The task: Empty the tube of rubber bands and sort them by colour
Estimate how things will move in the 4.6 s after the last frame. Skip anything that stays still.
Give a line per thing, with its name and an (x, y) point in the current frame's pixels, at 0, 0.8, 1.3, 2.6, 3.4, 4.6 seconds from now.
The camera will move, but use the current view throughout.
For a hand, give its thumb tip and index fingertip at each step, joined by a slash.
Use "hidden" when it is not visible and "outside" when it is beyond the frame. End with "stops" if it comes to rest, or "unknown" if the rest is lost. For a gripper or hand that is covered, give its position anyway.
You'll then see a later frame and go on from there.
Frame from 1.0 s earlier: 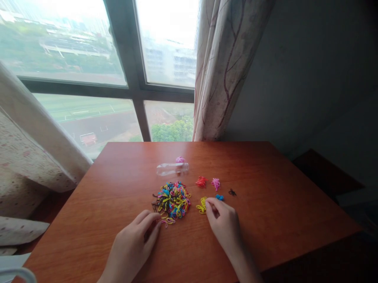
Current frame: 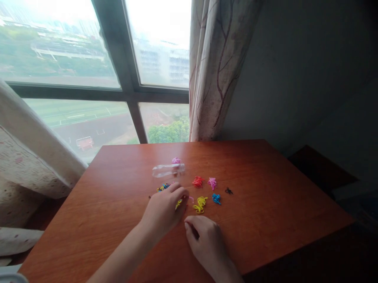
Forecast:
blue rubber band: hidden hidden hidden (184, 211) (221, 205) (222, 205)
left hand: (185, 197)/(186, 200) (201, 182)/(200, 184) (164, 214)/(167, 215) (163, 226)/(167, 226) (165, 226)/(167, 226) (162, 225)/(166, 225)
right hand: (191, 224)/(185, 229) (191, 224)/(185, 230) (187, 223)/(181, 225) (190, 215)/(186, 218) (226, 204)/(224, 207) (193, 222)/(187, 225)

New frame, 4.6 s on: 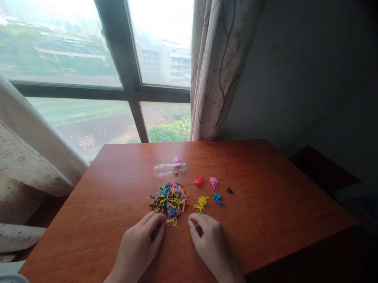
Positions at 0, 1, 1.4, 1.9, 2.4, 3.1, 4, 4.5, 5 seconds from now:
yellow rubber band: (168, 222) (168, 224) (184, 214) (200, 204) hidden hidden hidden hidden hidden
blue rubber band: hidden hidden hidden hidden hidden (180, 213) (182, 217) (216, 201) (221, 202)
left hand: (163, 224)/(167, 224) (162, 226)/(165, 226) (177, 214)/(179, 216) (195, 201)/(196, 203) (163, 221)/(166, 221) (161, 232)/(166, 228) stops
right hand: (194, 222)/(188, 225) (193, 222)/(189, 227) (193, 227)/(188, 232) (193, 229)/(188, 234) (191, 229)/(186, 233) (181, 221)/(181, 217) (190, 220)/(186, 224) (214, 205)/(212, 209) (224, 201)/(222, 204)

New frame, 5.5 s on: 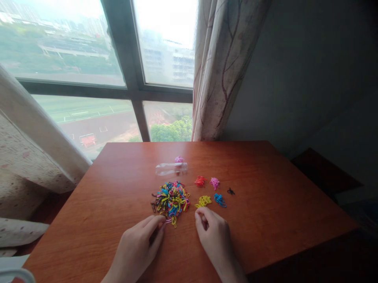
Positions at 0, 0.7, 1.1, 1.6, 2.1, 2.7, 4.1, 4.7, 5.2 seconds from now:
light pink rubber band: (168, 220) (167, 221) (177, 211) (215, 181) hidden hidden hidden hidden hidden
yellow rubber band: (174, 221) (174, 221) (174, 221) (174, 221) (174, 221) (174, 221) (174, 226) (180, 225) (206, 205)
left hand: (161, 226)/(166, 224) (161, 224)/(164, 223) (173, 210)/(174, 211) (211, 179)/(211, 180) (207, 178)/(208, 179) (166, 214)/(168, 216) (163, 228)/(171, 226) stops
right hand: (200, 214)/(196, 218) (191, 223)/(187, 229) (190, 224)/(187, 230) (191, 225)/(185, 228) (191, 226)/(185, 230) (189, 225)/(187, 231) (182, 228)/(178, 232) (189, 227)/(187, 234) (209, 206)/(206, 206)

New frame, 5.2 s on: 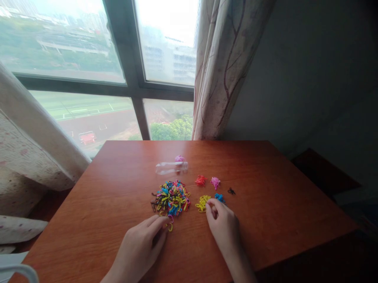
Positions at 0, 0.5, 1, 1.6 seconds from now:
right hand: (209, 205)/(206, 206) (196, 217)/(191, 219) (189, 225)/(184, 230) (189, 226)/(185, 231)

